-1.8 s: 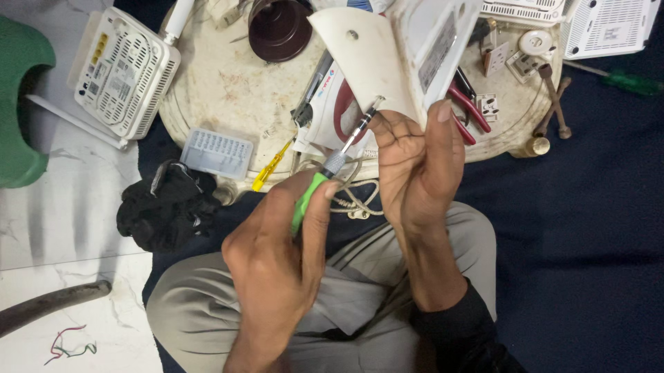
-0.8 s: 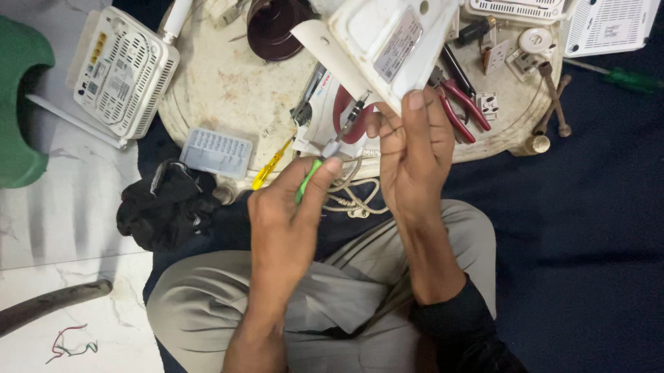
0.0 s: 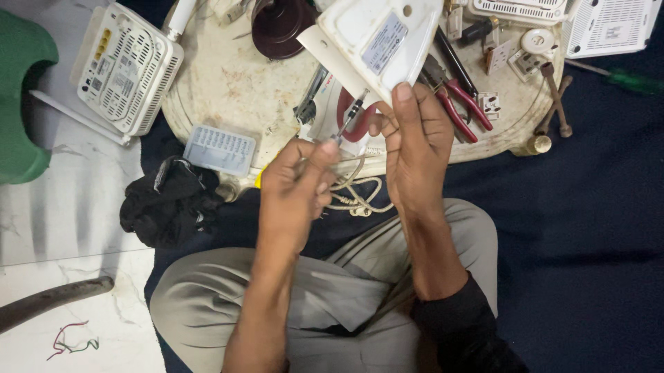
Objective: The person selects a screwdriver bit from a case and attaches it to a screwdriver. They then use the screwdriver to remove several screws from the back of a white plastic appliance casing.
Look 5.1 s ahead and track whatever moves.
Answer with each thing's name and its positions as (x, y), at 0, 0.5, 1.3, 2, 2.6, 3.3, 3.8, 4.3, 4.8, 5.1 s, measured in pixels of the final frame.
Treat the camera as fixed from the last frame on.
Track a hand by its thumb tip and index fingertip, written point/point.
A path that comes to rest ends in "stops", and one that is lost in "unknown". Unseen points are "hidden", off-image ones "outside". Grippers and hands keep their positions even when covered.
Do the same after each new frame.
green-handled screwdriver: (335, 140) (338, 141) (335, 145) (341, 152) (345, 150) (336, 139) (339, 136) (330, 136) (333, 140) (339, 138)
white plastic appliance casing: (371, 47) (376, 46) (364, 52) (369, 52) (373, 52) (375, 47) (386, 48) stops
left hand: (331, 145)/(333, 162) (344, 150)/(327, 149) (324, 136)/(339, 156) (339, 143)/(338, 152) (339, 142)/(347, 158) (330, 145)/(333, 148) (332, 149)/(340, 161) (329, 149)/(316, 151) (345, 156)/(317, 149) (333, 147)/(337, 163)
right hand: (408, 89)/(386, 86) (409, 88)/(389, 83) (406, 85)/(382, 80) (416, 83)/(395, 74) (418, 84)/(395, 76) (408, 91)/(380, 89) (414, 91)/(384, 88) (410, 86)/(381, 83) (416, 89)/(386, 88) (415, 88)/(394, 104)

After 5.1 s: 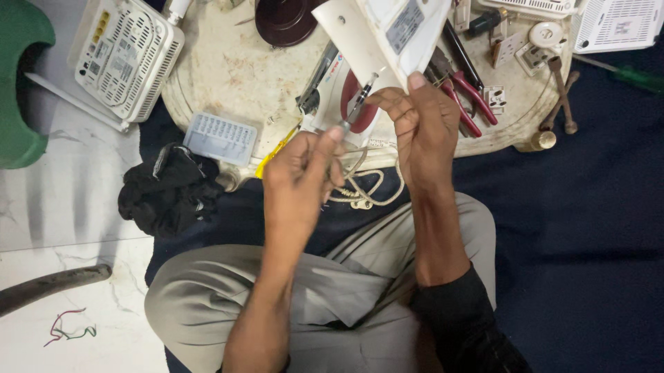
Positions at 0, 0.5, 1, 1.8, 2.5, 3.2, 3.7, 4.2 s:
green-handled screwdriver: (342, 127) (340, 127) (337, 129) (345, 137) (338, 131) (342, 133) (343, 134) (336, 139)
white plastic appliance casing: (389, 35) (391, 35) (393, 38) (402, 45) (403, 49) (412, 49) (348, 61) (356, 63)
left hand: (336, 137)/(340, 153) (340, 136)/(332, 149) (341, 143)/(321, 146) (331, 137)/(351, 161) (334, 142)/(328, 155) (349, 145)/(327, 138) (339, 140)/(343, 149) (342, 151)/(330, 144)
right hand: (422, 77)/(400, 94) (421, 74)/(393, 76) (432, 74)/(389, 67) (436, 83)/(397, 68) (432, 96)/(402, 61) (431, 98)/(404, 63) (372, 100)/(382, 60) (377, 105)/(392, 52)

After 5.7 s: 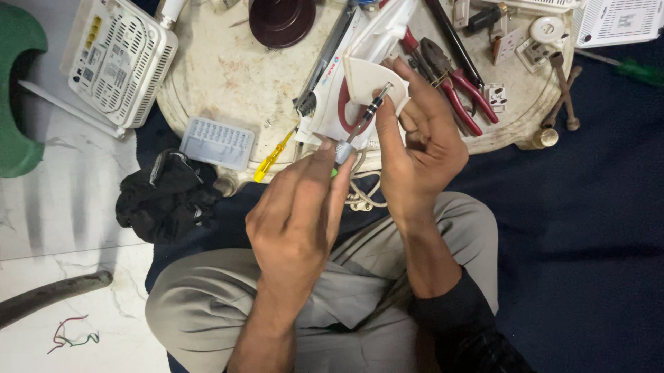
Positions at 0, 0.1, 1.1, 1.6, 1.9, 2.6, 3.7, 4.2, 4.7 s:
green-handled screwdriver: (343, 150) (345, 150) (339, 141) (342, 142) (343, 138) (346, 143) (348, 137) (341, 133) (332, 133)
white plastic appliance casing: (378, 67) (378, 64) (387, 52) (380, 56) (398, 50) (374, 76) (379, 61) (377, 65) (369, 64)
left hand: (346, 168)/(328, 150) (349, 169)/(330, 148) (338, 156)/(320, 144) (343, 150)/(339, 149) (345, 155)/(326, 143) (351, 158)/(330, 147) (342, 157)/(338, 159) (344, 146)/(327, 141) (335, 145)/(314, 143)
right hand: (384, 101)/(409, 70) (385, 105)/(424, 66) (389, 99)/(409, 64) (386, 96)/(397, 64) (399, 95)/(408, 66) (381, 96)/(401, 59) (388, 82)/(399, 61) (382, 86)/(394, 64) (374, 89)/(389, 67)

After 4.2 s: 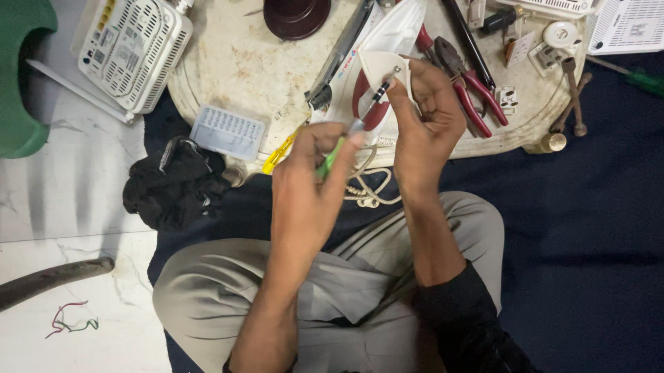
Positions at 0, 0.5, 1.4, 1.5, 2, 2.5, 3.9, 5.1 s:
green-handled screwdriver: (355, 127) (346, 127) (343, 131) (331, 125) (320, 117) (238, 89) (340, 139) (342, 130)
white plastic appliance casing: (390, 62) (382, 61) (385, 72) (386, 73) (342, 89) (361, 89) (379, 73) (414, 55)
left hand: (357, 141)/(340, 135) (348, 139)/(328, 137) (346, 141)/(335, 144) (335, 138)/(323, 138) (337, 111)/(323, 93) (262, 105)/(264, 108) (340, 160)/(342, 120) (336, 153)/(334, 113)
right hand: (395, 83)/(407, 62) (387, 86)/(402, 64) (388, 87)/(400, 64) (389, 86)/(401, 65) (347, 115)/(355, 90) (368, 101)/(379, 78) (397, 90)/(388, 64) (405, 87)/(387, 73)

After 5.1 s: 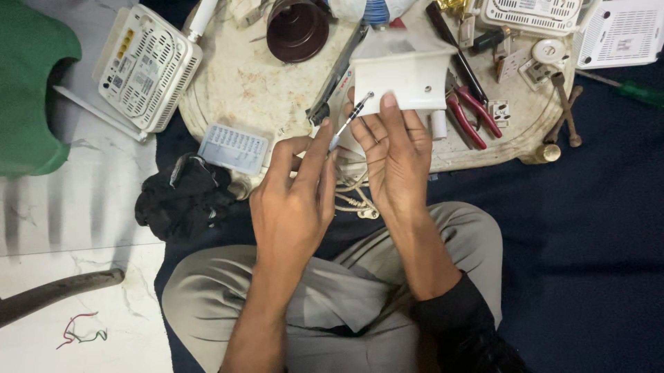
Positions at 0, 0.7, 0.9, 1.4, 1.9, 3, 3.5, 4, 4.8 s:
green-handled screwdriver: (335, 139) (343, 140) (346, 141) (352, 147) (350, 142) (341, 140) (341, 143) (331, 144) (322, 144)
white plastic appliance casing: (400, 73) (408, 68) (411, 69) (417, 69) (412, 68) (414, 70) (395, 76) (363, 84) (335, 97)
left hand: (330, 161)/(328, 123) (341, 165)/(342, 133) (338, 170)/(345, 132) (356, 164)/(343, 136) (346, 149)/(359, 149) (346, 151)/(329, 142) (338, 149)/(349, 157) (336, 149)/(326, 147) (327, 159)/(323, 151)
right hand: (393, 101)/(378, 89) (392, 105)/(380, 94) (394, 103)/(381, 93) (391, 103)/(379, 91) (385, 97)/(375, 99) (387, 105)/(375, 103) (374, 110)/(361, 112) (355, 114)/(351, 106) (358, 112)/(355, 89)

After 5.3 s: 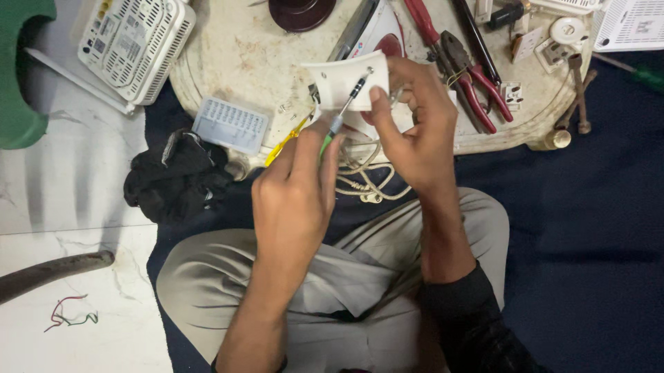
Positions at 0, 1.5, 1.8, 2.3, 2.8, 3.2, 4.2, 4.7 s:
green-handled screwdriver: (336, 124) (341, 122) (345, 118) (369, 130) (396, 148) (388, 148) (373, 133) (352, 117)
white plastic appliance casing: (349, 83) (359, 91) (362, 87) (383, 80) (420, 82) (414, 80) (406, 70) (403, 62)
left hand: (337, 144)/(325, 127) (344, 137)/(331, 115) (345, 141)/(336, 110) (356, 159)/(361, 127) (374, 174)/(387, 143) (378, 172)/(382, 138) (365, 153)/(364, 118) (341, 130)/(347, 128)
right hand: (377, 92)/(382, 65) (386, 84)/(387, 62) (384, 81)/(386, 61) (410, 93)/(419, 58) (447, 98)/(467, 52) (438, 95)/(457, 52) (416, 82)/(420, 51) (410, 70)/(411, 42)

